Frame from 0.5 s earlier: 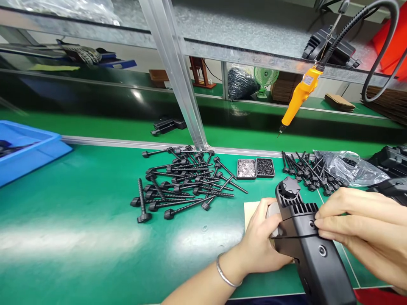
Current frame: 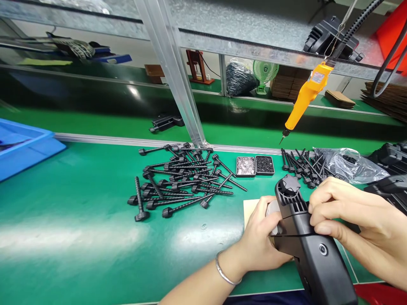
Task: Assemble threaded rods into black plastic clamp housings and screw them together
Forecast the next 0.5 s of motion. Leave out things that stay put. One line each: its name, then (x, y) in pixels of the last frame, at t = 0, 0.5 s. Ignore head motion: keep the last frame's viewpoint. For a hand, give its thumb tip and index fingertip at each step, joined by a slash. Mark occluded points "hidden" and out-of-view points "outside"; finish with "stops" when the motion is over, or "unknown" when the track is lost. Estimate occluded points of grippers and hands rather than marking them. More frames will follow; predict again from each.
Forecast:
right hand: (316, 223)/(317, 236) (309, 217)/(320, 234)

